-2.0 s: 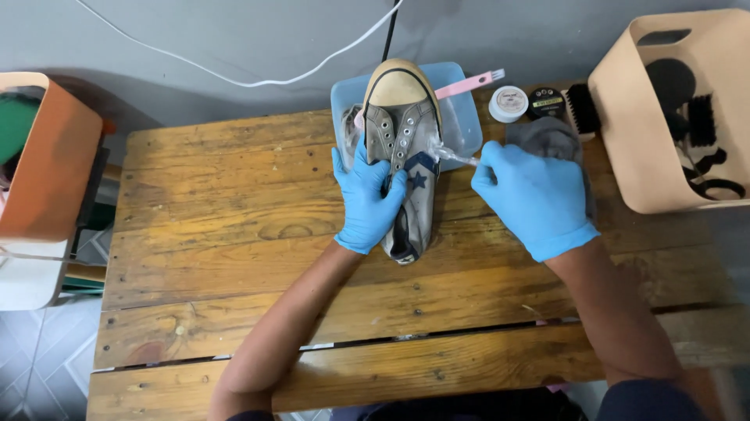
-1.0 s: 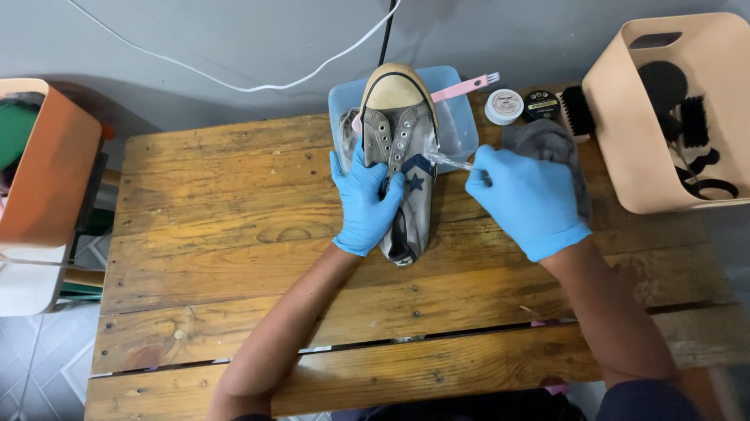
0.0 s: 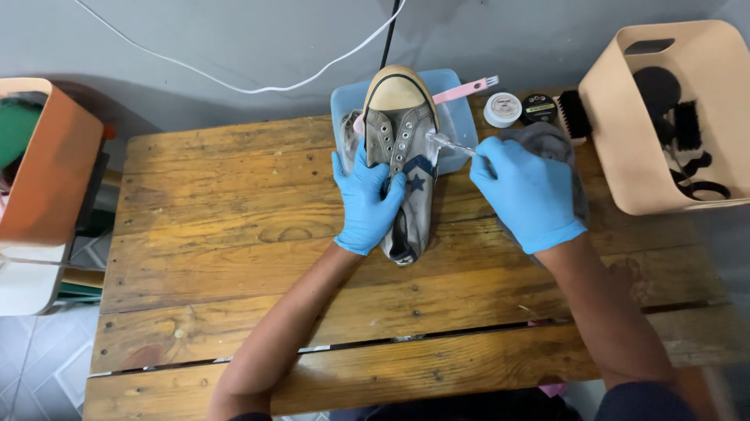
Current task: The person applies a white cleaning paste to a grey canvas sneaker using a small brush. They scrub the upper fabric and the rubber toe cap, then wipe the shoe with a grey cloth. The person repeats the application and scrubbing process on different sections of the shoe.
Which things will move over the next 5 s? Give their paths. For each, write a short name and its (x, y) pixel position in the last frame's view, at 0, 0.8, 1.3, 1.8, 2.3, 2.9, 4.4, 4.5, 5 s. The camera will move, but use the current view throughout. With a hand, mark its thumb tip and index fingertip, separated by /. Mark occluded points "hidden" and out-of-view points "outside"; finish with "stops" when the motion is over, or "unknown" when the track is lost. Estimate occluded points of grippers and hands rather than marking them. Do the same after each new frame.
clear toothbrush: (463, 149) (462, 160) (461, 155) (462, 169) (463, 168) (465, 140) (440, 149) (440, 164) (456, 117)
right hand: (489, 159)/(490, 163) (484, 163)/(492, 170) (479, 163)/(490, 166) (483, 175)/(488, 186) (478, 175)/(486, 185) (477, 155)/(489, 153) (457, 152)/(463, 149) (452, 165)/(456, 168) (466, 126)/(468, 120)

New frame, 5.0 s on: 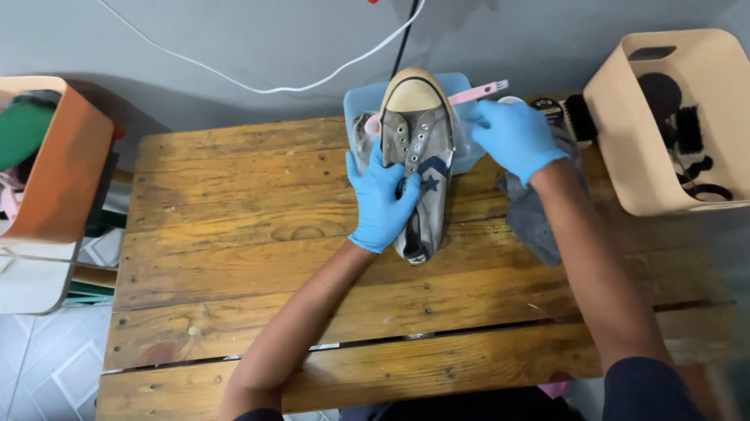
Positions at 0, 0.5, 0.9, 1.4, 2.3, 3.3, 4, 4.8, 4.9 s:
clear toothbrush: (466, 118) (488, 117) (496, 134) (484, 144) (458, 155) (476, 150) (456, 155) (464, 145) (452, 163)
right hand: (476, 127)/(478, 121) (517, 119)/(511, 115) (521, 133)/(527, 141) (502, 149)/(502, 135) (472, 158)/(478, 148) (492, 157)/(498, 145) (468, 155)/(475, 155) (485, 146)/(490, 140) (464, 164)/(472, 162)

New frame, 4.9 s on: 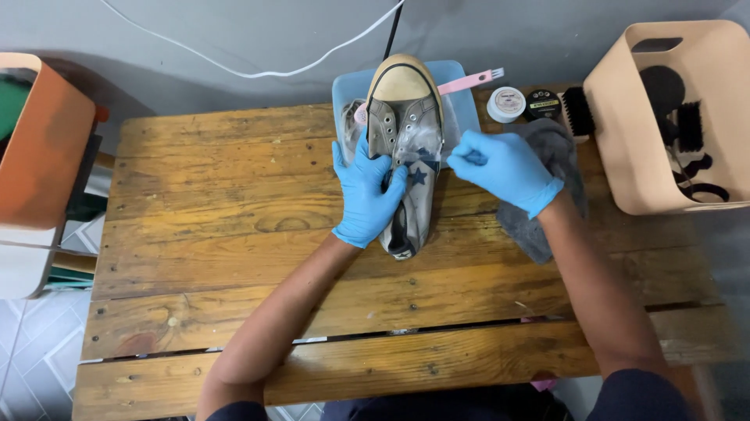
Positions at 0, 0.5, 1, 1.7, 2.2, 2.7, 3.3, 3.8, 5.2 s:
clear toothbrush: (441, 157) (447, 153) (462, 141) (445, 143) (448, 134) (447, 176) (446, 158) (442, 165) (445, 159)
right hand: (453, 157)/(460, 156) (464, 150)/(476, 150) (483, 139)/(490, 133) (459, 145)/(468, 143) (467, 136)/(474, 136) (453, 190)/(458, 181) (447, 177)/(449, 166) (445, 187)/(450, 170) (442, 181)/(449, 161)

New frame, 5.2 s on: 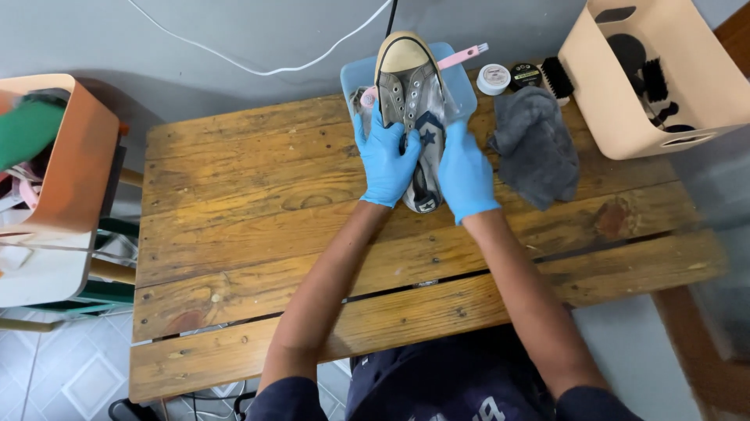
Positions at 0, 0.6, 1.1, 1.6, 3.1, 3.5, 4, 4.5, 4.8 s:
clear toothbrush: (449, 120) (443, 131) (445, 117) (447, 128) (497, 55) (490, 61) (481, 69) (498, 64) (457, 98)
right hand: (449, 140)/(452, 123) (446, 152)/(447, 138) (448, 136)/(450, 119) (453, 143)/(454, 131) (512, 58)/(513, 55) (446, 83)/(434, 78) (486, 69)/(505, 80) (522, 65)/(525, 72) (473, 98)/(471, 89)

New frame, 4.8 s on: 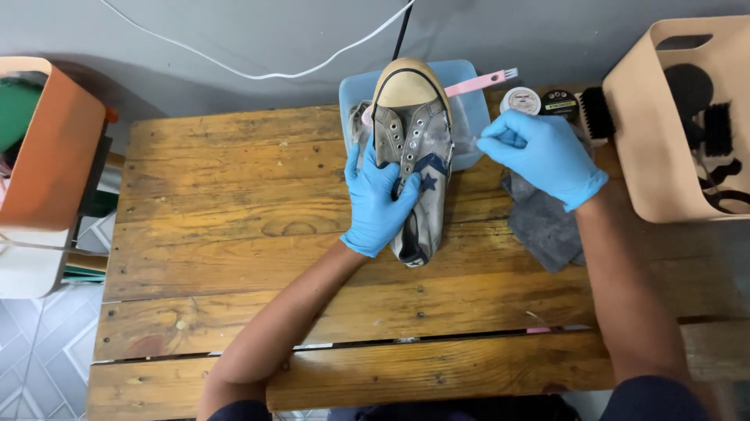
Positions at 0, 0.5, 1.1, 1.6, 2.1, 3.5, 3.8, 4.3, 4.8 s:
clear toothbrush: (469, 140) (462, 134) (445, 148) (447, 152) (446, 153) (456, 159) (448, 155) (451, 145) (476, 144)
right hand: (488, 143)/(486, 131) (483, 136)/(487, 127) (458, 151)/(466, 148) (459, 159)/(466, 153) (462, 157)/(469, 153) (472, 155)/(482, 153) (463, 154)/(470, 148) (465, 148)/(474, 144) (495, 141)/(507, 137)

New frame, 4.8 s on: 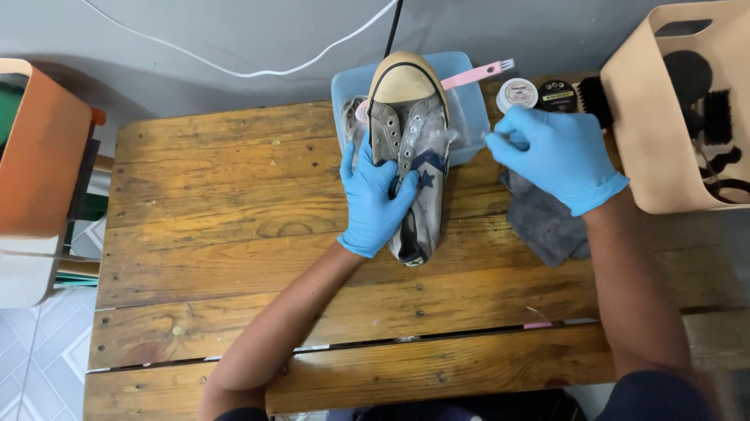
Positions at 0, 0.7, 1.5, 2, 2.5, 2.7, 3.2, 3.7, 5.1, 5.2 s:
grey canvas sneaker: (410, 158) (411, 158) (411, 158) (410, 157) (413, 173) (409, 179) (407, 177) (408, 162) stops
clear toothbrush: (475, 137) (461, 125) (475, 112) (470, 134) (554, 80) (535, 99) (503, 106) (481, 112) (482, 123) (484, 135)
left hand: (413, 170)/(393, 189) (415, 171)/(392, 189) (415, 168)/(392, 188) (415, 168)/(391, 187) (418, 179)/(391, 196) (418, 185)/(390, 200) (413, 183)/(390, 196) stops
right hand: (494, 134)/(506, 129) (481, 125)/(483, 125) (497, 115)/(504, 112) (494, 132)/(503, 132) (576, 118)/(577, 86) (563, 131)/(558, 99) (467, 116)/(465, 117) (488, 120)/(484, 110) (507, 126)/(505, 124) (512, 133)/(496, 135)

